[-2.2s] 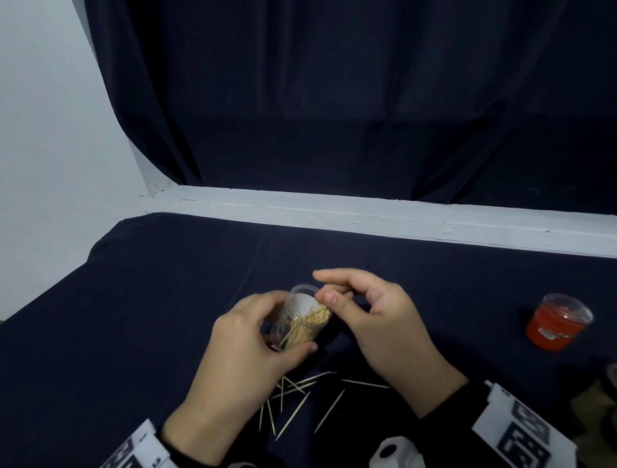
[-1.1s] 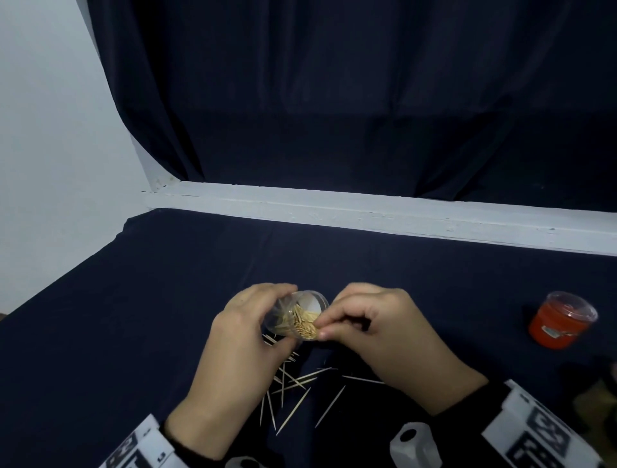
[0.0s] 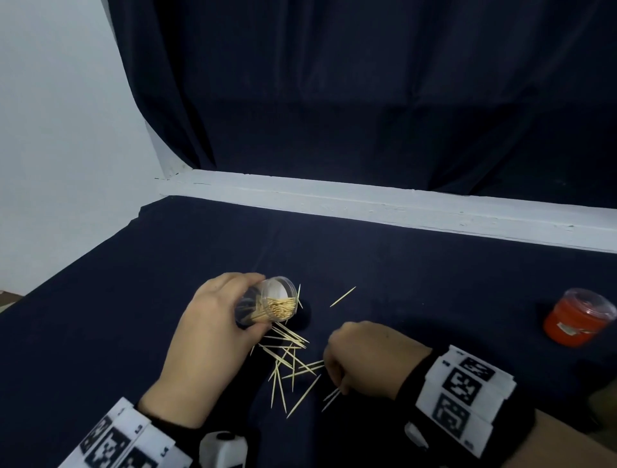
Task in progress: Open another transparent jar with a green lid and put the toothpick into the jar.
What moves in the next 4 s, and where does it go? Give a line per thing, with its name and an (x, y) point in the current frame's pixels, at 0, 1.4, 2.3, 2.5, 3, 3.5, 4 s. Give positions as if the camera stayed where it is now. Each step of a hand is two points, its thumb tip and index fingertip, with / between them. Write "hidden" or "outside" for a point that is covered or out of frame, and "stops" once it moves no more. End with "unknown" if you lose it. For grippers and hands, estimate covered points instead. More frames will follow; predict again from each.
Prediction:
clear toothpick jar: (267, 302) (270, 304) (279, 305) (286, 308) (284, 308) (285, 304) (238, 292)
small bunch of toothpicks: (333, 396) (329, 282) (309, 300) (310, 303) (298, 304) (292, 308) hidden
left hand: (267, 328)/(265, 283) (269, 329)/(268, 288) (278, 334)/(278, 289) (285, 338)/(289, 292) (291, 340)/(290, 291) (296, 337)/(290, 288) (253, 322)/(237, 277)
right hand: (341, 373)/(333, 375) (337, 295)/(344, 300) (319, 291)/(315, 306) (320, 297)/(317, 307) (293, 307)/(295, 292) (299, 303)/(288, 299) (314, 404)/(299, 384)

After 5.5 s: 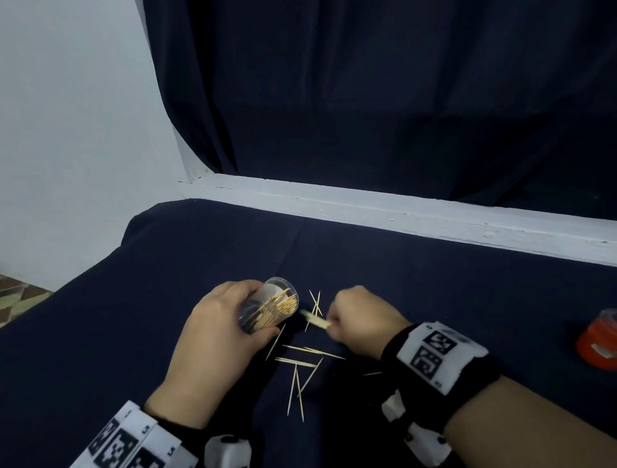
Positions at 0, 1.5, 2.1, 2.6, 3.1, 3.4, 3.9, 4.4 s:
clear toothpick jar: (268, 306) (432, 331) (558, 375) (596, 403) (609, 414) outside outside outside
small bunch of toothpicks: (316, 320) (487, 332) hidden hidden hidden hidden hidden hidden
left hand: (279, 336)/(269, 291) (452, 370)/(451, 322) (582, 422)/(569, 361) outside/(598, 381) outside outside outside (586, 316)/(573, 287)
right hand: (333, 325)/(333, 330) (451, 328)/(436, 309) outside outside outside outside outside outside

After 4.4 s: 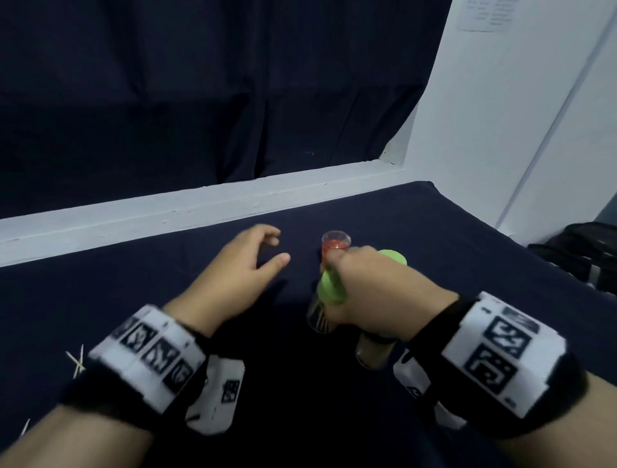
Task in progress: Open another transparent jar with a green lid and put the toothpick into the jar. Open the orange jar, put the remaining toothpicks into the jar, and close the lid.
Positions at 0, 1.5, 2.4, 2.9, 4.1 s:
orange jar: (335, 255) (154, 316) outside outside outside
clear plastic lid: (335, 240) (179, 281) hidden hidden (191, 320)
large bunch of toothpicks: hidden hidden (58, 443) (58, 443) outside
left hand: (292, 252)/(285, 232) (201, 327)/(178, 296) outside outside outside
right hand: (323, 297)/(328, 273) (136, 307)/(144, 286) (135, 324)/(125, 329) (95, 355)/(50, 376) (70, 458)/(51, 447)

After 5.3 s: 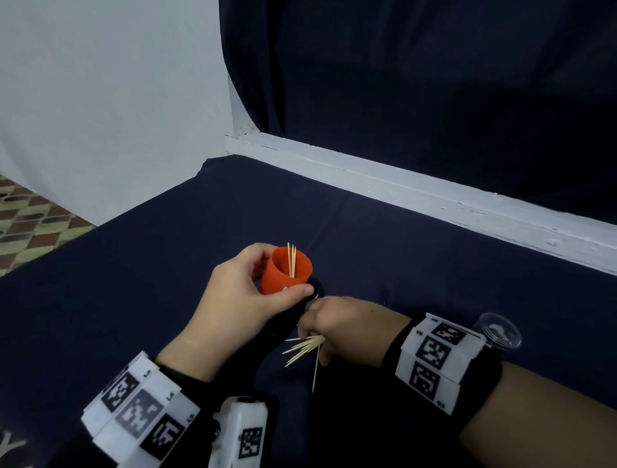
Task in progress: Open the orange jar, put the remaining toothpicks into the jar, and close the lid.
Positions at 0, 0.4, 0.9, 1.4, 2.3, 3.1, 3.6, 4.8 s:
orange jar: (286, 272) (290, 273) (285, 272) (280, 273) (289, 280) (357, 291) (355, 290) (360, 297)
large bunch of toothpicks: (305, 346) (310, 354) (307, 308) (313, 320) (321, 328) (366, 251) (369, 285) (375, 297)
left hand: (313, 292)/(292, 261) (318, 295)/(296, 262) (312, 295)/(292, 262) (305, 291)/(285, 262) (313, 300)/(293, 270) (382, 313)/(361, 284) (381, 310)/(358, 279) (384, 326)/(364, 285)
right hand: (324, 359)/(297, 332) (323, 349)/(319, 347) (316, 301)/(310, 296) (331, 309)/(326, 314) (349, 317)/(341, 322) (355, 249)/(352, 246) (374, 249)/(359, 239) (372, 244)/(352, 235)

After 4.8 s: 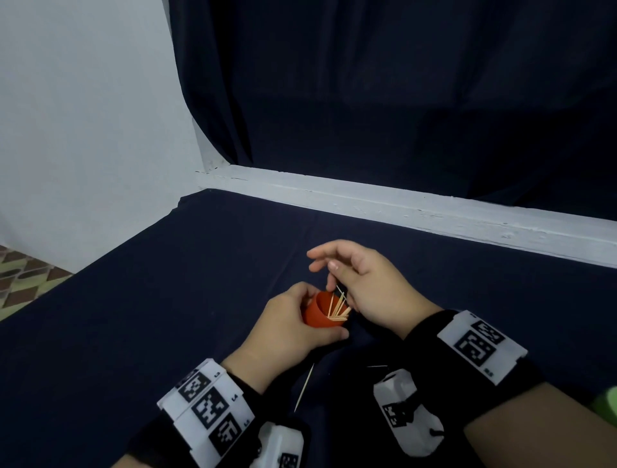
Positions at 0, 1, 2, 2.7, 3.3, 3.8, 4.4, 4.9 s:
orange jar: (326, 311) (265, 293) (251, 296) (264, 298) (272, 298) (275, 299) (274, 298) (261, 291)
large bunch of toothpicks: (337, 309) (271, 286) (257, 289) (269, 291) (277, 291) (279, 291) (279, 290) (265, 284)
small bunch of toothpicks: hidden (299, 334) (286, 352) (289, 365) (355, 300) (294, 379) (292, 369) (274, 344)
left hand: (350, 335)/(329, 299) (291, 308)/(267, 285) (278, 309)/(254, 287) (291, 312)/(267, 289) (298, 312)/(276, 291) (299, 314)/(277, 291) (300, 312)/(276, 289) (285, 305)/(263, 285)
right hand: (329, 259)/(308, 254) (350, 338)/(342, 334) (303, 347)/(299, 342) (315, 367)/(308, 373) (370, 304)/(356, 308) (308, 379)/(301, 378) (307, 368)/(303, 367) (289, 340)/(276, 337)

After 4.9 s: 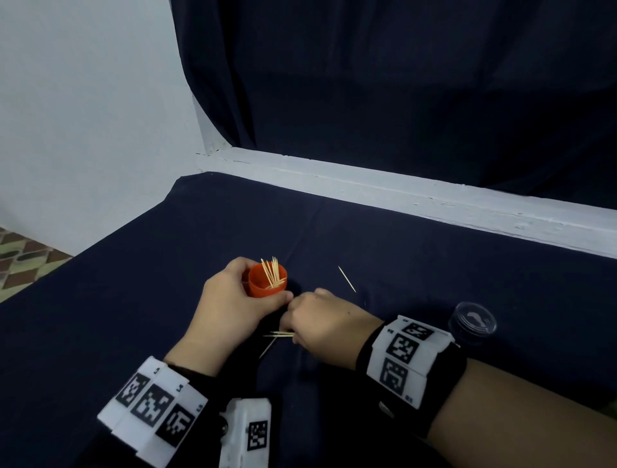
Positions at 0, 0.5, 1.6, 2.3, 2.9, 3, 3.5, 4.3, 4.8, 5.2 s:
orange jar: (267, 280) (254, 275) (279, 278) (292, 283) (375, 298) (382, 300) (421, 298) (431, 291) (405, 277) (419, 276)
clear plastic lid: (473, 321) (473, 321) (473, 321) (473, 321) (473, 321) (473, 321) (473, 321) (473, 321) (480, 319) (479, 308)
large bunch of toothpicks: (272, 273) (260, 267) (283, 271) (298, 277) (375, 295) (388, 293) (425, 303) (441, 307) (424, 288) (438, 290)
small bunch of toothpicks: (281, 335) (287, 345) (335, 309) (346, 278) (394, 279) (418, 280) hidden hidden hidden hidden
left hand: (292, 294)/(269, 273) (280, 288)/(255, 266) (304, 292)/(281, 269) (318, 302)/(295, 273) (408, 327)/(383, 288) (414, 331)/(389, 288) (439, 326)/(433, 279) (441, 318)/(443, 272) (425, 304)/(420, 258) (434, 303)/(426, 249)
right hand: (295, 330)/(282, 327) (305, 330)/(297, 329) (351, 307)/(350, 312) (348, 288)/(351, 301) (380, 290)/(381, 268) (404, 285)/(403, 263) (437, 294)/(433, 268) (498, 277)/(489, 268) (468, 334)/(468, 302) (453, 337)/(484, 292)

